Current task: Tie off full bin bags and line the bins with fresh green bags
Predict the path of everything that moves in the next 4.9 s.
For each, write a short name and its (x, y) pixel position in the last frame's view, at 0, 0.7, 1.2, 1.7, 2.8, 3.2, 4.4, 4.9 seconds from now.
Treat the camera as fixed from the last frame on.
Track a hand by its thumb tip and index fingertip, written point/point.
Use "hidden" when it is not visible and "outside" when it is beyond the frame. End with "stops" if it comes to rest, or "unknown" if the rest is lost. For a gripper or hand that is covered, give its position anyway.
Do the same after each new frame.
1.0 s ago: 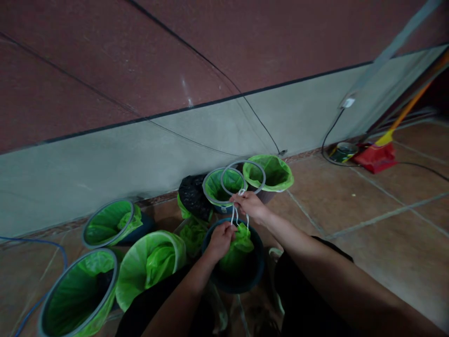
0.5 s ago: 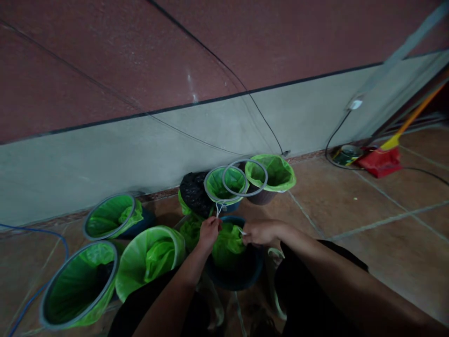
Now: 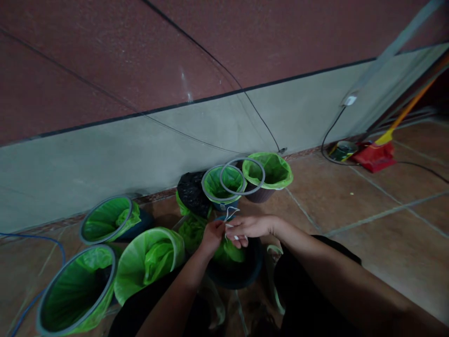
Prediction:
left hand: (227, 224)/(231, 229) (243, 237)/(244, 244) (230, 221)/(229, 230) (229, 221)/(228, 229) (225, 223)/(229, 223) (225, 220)/(228, 218) (223, 212)/(225, 218) (230, 228)/(229, 234)
right hand: (228, 239)/(238, 245) (234, 214)/(240, 222) (229, 231)/(229, 230) (233, 229)/(233, 231) (228, 226)/(227, 229) (225, 225)/(223, 224) unknown

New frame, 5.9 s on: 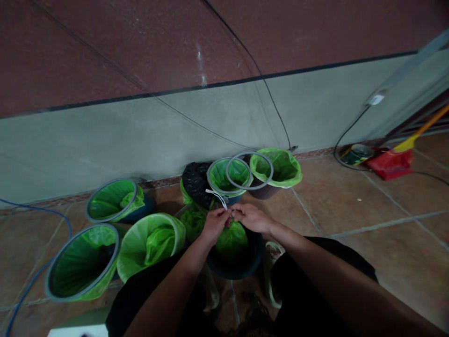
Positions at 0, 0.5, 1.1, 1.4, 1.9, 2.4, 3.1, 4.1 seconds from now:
left hand: (233, 210)/(232, 219) (235, 211)/(232, 215) (233, 207)/(231, 215) (232, 206)/(233, 213) (233, 214)/(234, 221) (229, 213)/(229, 214) (230, 217)/(235, 217) (231, 214)/(232, 209)
right hand: (232, 215)/(230, 221) (235, 215)/(234, 221) (229, 223)/(229, 223) (230, 216)/(232, 223) (234, 220)/(232, 225) (232, 215)/(234, 222) (235, 218)/(230, 220) (228, 221)/(230, 220)

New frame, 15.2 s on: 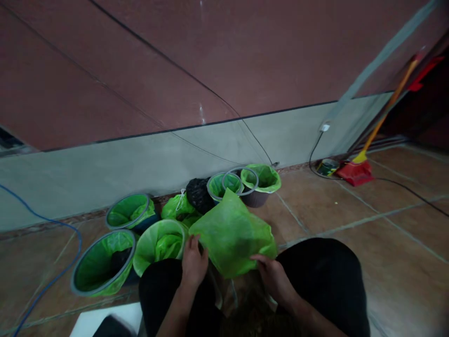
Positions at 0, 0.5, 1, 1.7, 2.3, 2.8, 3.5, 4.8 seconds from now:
empty green bin bag: (232, 236) (236, 225) (230, 225) (238, 217) (238, 237) (241, 244) (231, 258) (196, 292)
left hand: (203, 251)/(200, 238) (222, 247)/(226, 227) (191, 210)/(183, 197) (165, 227)/(165, 227) (212, 253)/(219, 251) (224, 259)/(219, 259) (225, 261)/(223, 264) unknown
right hand: (257, 262)/(248, 261) (236, 256)/(227, 232) (258, 250)/(259, 225) (297, 205)/(298, 202) (280, 226)/(280, 222) (274, 240)/(275, 230) (236, 246)/(234, 251) (243, 238)/(234, 253)

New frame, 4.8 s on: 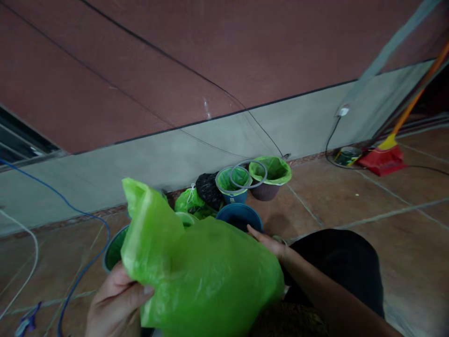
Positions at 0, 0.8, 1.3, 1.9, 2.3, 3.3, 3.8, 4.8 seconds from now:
empty green bin bag: (203, 271) (212, 225) (229, 218) (225, 228) (231, 225) (234, 223) (238, 228) (240, 230)
right hand: (248, 226)/(239, 239) (258, 215)/(251, 202) (254, 233)/(249, 232) (245, 225)/(244, 228) (239, 212)/(242, 220) (234, 213)/(232, 215) (269, 214)/(269, 216) (239, 207)/(242, 213)

